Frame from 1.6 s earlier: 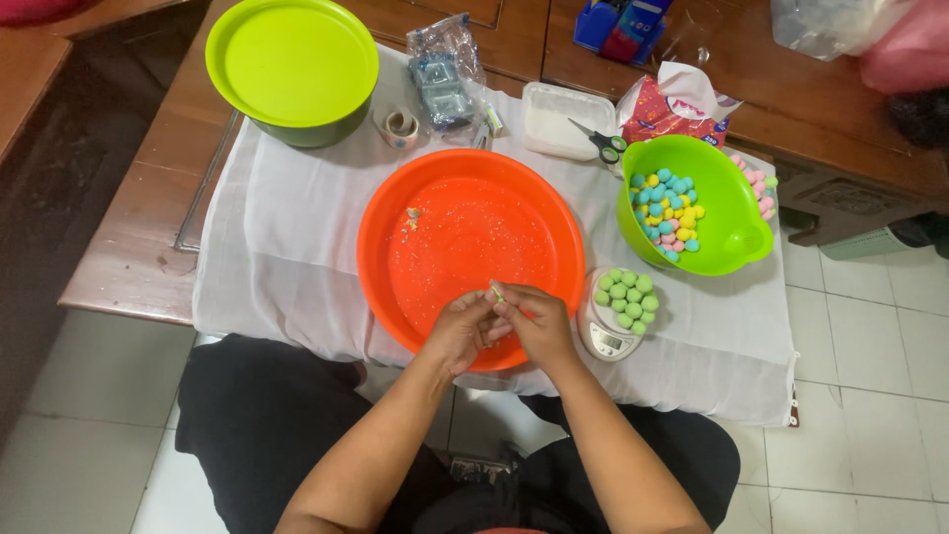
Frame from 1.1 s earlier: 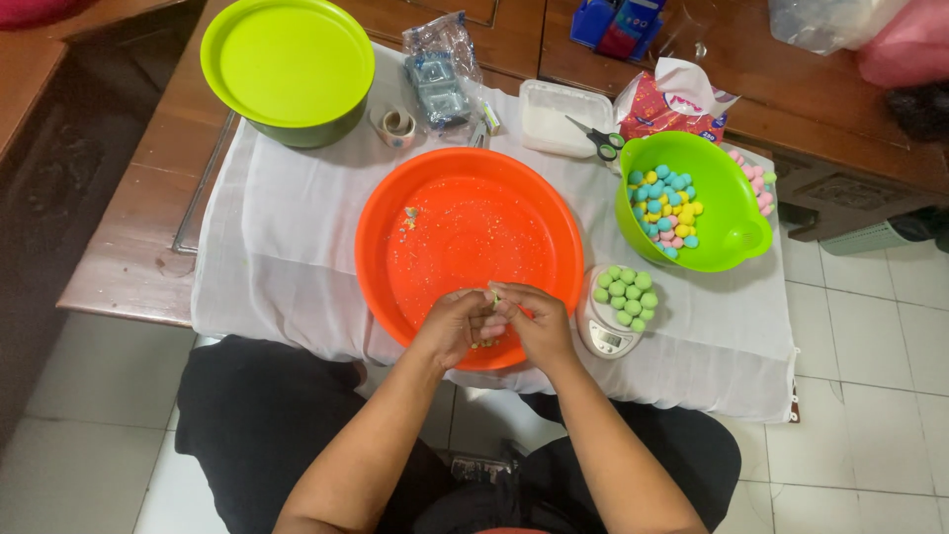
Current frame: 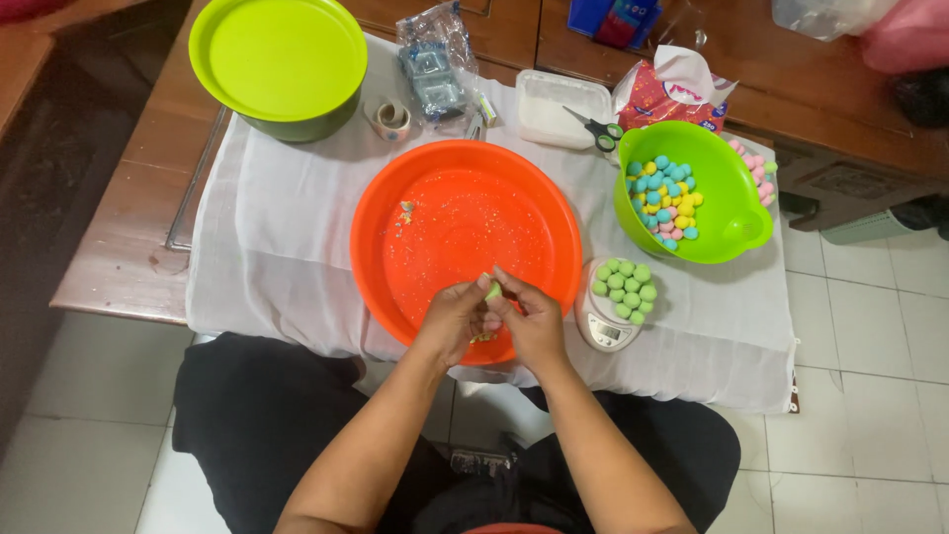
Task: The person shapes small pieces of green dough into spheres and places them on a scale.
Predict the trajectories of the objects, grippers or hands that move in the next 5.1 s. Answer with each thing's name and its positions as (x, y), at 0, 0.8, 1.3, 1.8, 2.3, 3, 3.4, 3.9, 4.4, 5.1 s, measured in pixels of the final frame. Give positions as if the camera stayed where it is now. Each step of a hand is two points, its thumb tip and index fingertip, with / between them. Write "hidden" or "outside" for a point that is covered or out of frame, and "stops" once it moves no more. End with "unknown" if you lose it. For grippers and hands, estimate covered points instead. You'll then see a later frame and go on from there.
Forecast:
left hand: (489, 279)/(491, 297) (487, 286)/(493, 297) (490, 292)/(492, 302) (490, 286)/(495, 300) (487, 282)/(495, 303) (492, 289)/(496, 302) (494, 289)/(492, 302) (491, 288)/(493, 299) (490, 286)/(489, 299) (421, 262)/(420, 291)
right hand: (489, 301)/(496, 273) (487, 308)/(495, 278) (492, 304)/(488, 292) (491, 305)/(489, 287) (487, 302)/(489, 283) (487, 307)/(492, 288) (493, 307)/(493, 291) (489, 308)/(492, 290) (494, 305)/(495, 288) (482, 331)/(476, 318)

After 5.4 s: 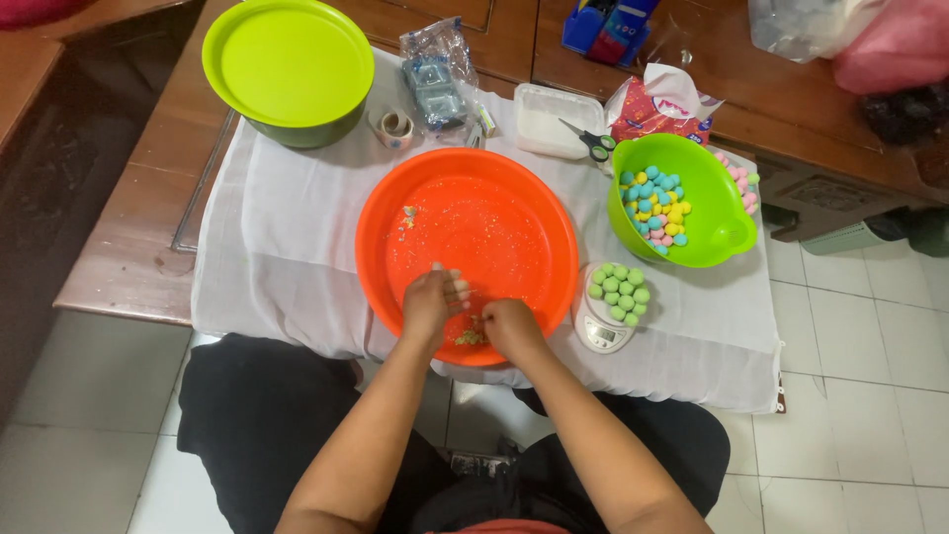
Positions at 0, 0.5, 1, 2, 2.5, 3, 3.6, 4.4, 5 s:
green dough ball: hidden hidden (462, 298) (477, 280) hidden hidden hidden (478, 284) hidden
left hand: (435, 264)/(456, 274) (474, 273)/(486, 290) (457, 274)/(468, 297) (478, 255)/(488, 260) (482, 257)/(490, 290) (468, 254)/(485, 281) (478, 255)/(488, 285) (480, 267)/(478, 256) (485, 260)/(496, 292)
right hand: (489, 324)/(481, 318) (480, 312)/(476, 303) (505, 316)/(504, 292) (514, 313)/(512, 301) (508, 288)/(516, 309) (506, 295)/(510, 287) (512, 289)/(514, 285) (520, 280)/(521, 278) (492, 298)/(492, 279)

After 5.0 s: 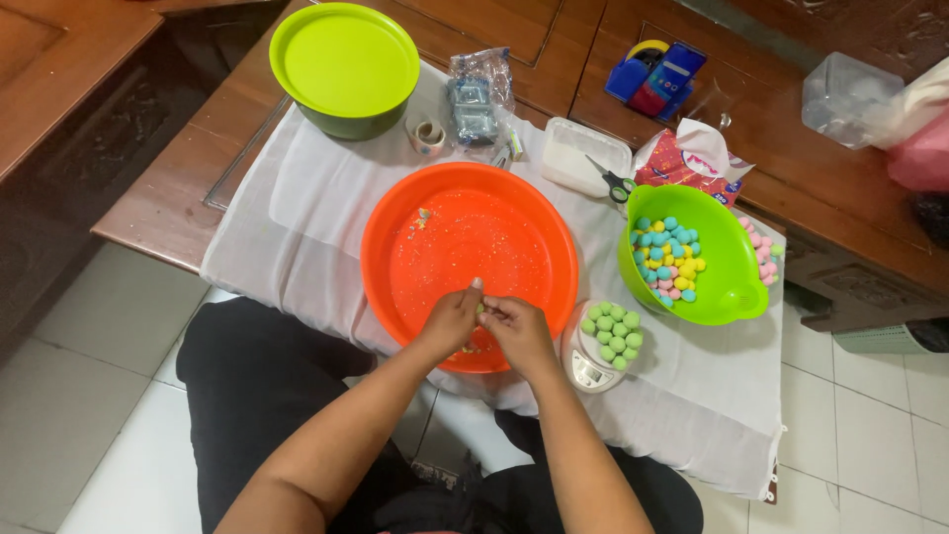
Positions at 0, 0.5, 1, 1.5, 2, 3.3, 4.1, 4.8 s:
green dough ball: hidden hidden hidden (459, 288) (469, 302) (437, 296) (491, 298) (491, 295)
left hand: (479, 282)/(486, 315) (468, 276)/(478, 307) (461, 288)/(469, 270) (463, 266)/(465, 262) (467, 268)/(484, 301) (446, 265)/(450, 269) (487, 289)/(492, 294) (483, 291)/(490, 302)
right hand: (479, 321)/(484, 302) (497, 310)/(491, 305) (480, 346)/(480, 329) (490, 312)/(496, 314) (488, 309)/(485, 302) (492, 313)/(491, 307) (486, 306)/(485, 286) (490, 302)/(490, 289)

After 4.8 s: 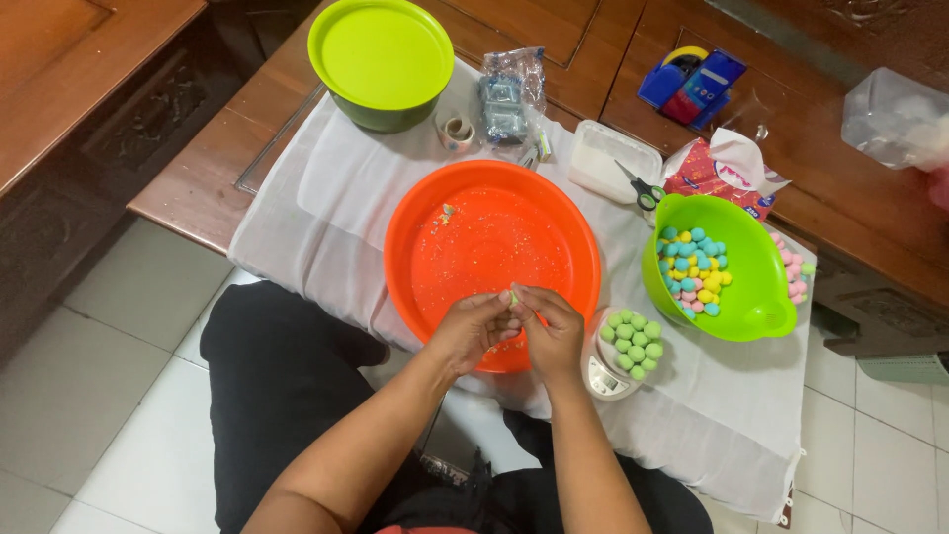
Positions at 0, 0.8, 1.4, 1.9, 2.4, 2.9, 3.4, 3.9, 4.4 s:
green dough ball: (515, 298) (520, 302) (520, 295) (526, 307) (526, 305) (519, 298) (522, 297) (523, 304) (616, 335)
right hand: (513, 304)/(514, 292) (512, 309)/(516, 293) (514, 306)/(520, 287) (513, 318)/(519, 292) (513, 313)/(523, 296) (516, 305)/(520, 289) (518, 306)/(531, 284) (521, 315)/(530, 291) (603, 340)/(612, 326)

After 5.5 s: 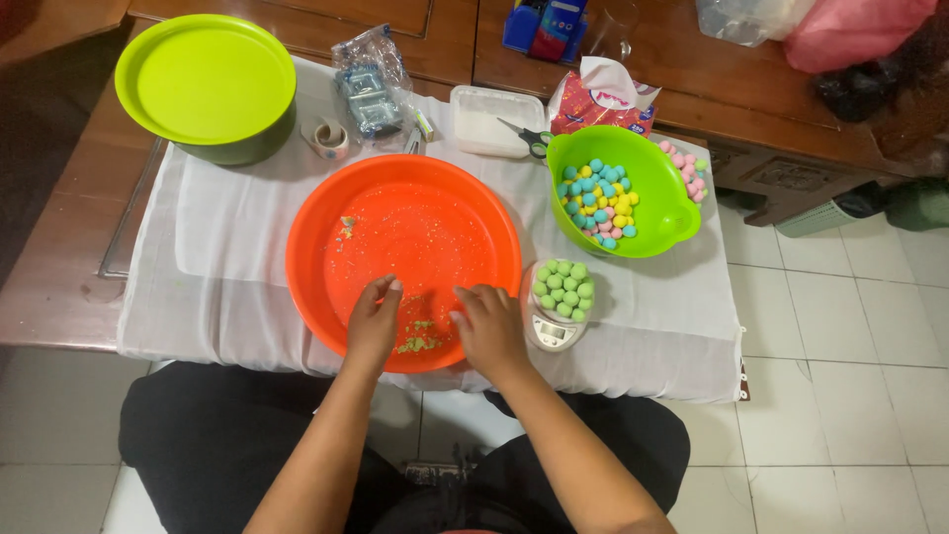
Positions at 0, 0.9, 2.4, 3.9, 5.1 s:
round orange plastic tray: (403, 263) (403, 263) (406, 235) (403, 215) (444, 234)
left hand: (399, 283)/(393, 279) (408, 275)/(407, 295) (256, 246)/(273, 267) (245, 238)/(260, 261) (283, 246)/(302, 276)
right hand: (450, 313)/(457, 295) (448, 327)/(431, 304) (560, 205)/(568, 191) (607, 216)/(555, 178) (386, 213)/(396, 146)

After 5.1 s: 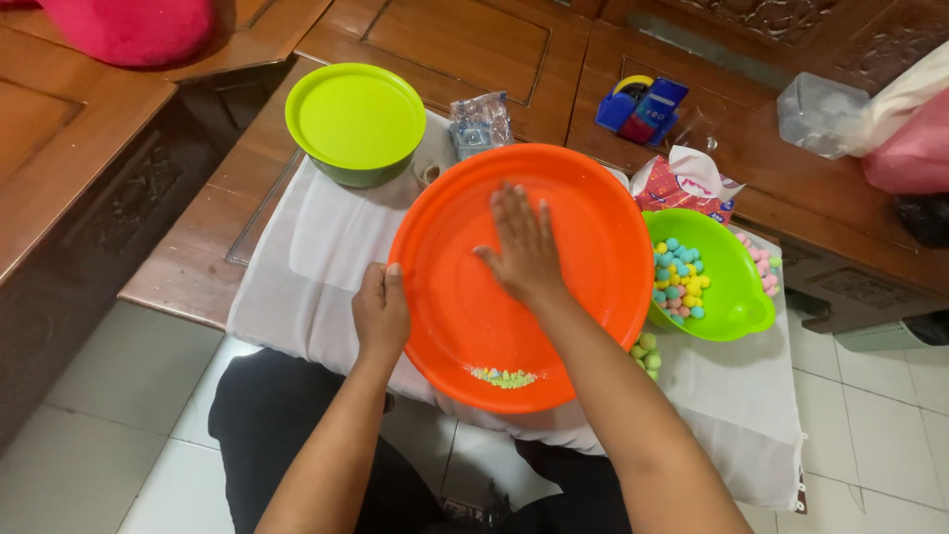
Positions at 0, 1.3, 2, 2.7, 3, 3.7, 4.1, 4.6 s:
round orange plastic tray: (520, 277) (472, 269) (467, 264) (463, 266) stops
bunch of green dough crumbs: (504, 378) (462, 358) (471, 352) (500, 342) (459, 359) (455, 355) (472, 355) hidden
left hand: (390, 262)/(397, 291) (366, 283)/(373, 304) (367, 287)/(375, 308) (368, 292)/(376, 313) (363, 293)/(374, 312) (366, 296)/(376, 317) stops
right hand: (475, 249)/(495, 195) (470, 363)/(470, 364) (464, 360)/(481, 342) (496, 340)/(497, 337) (463, 353)/(466, 350) (455, 351)/(454, 345) (476, 355)/(479, 334) (466, 355)/(467, 352)

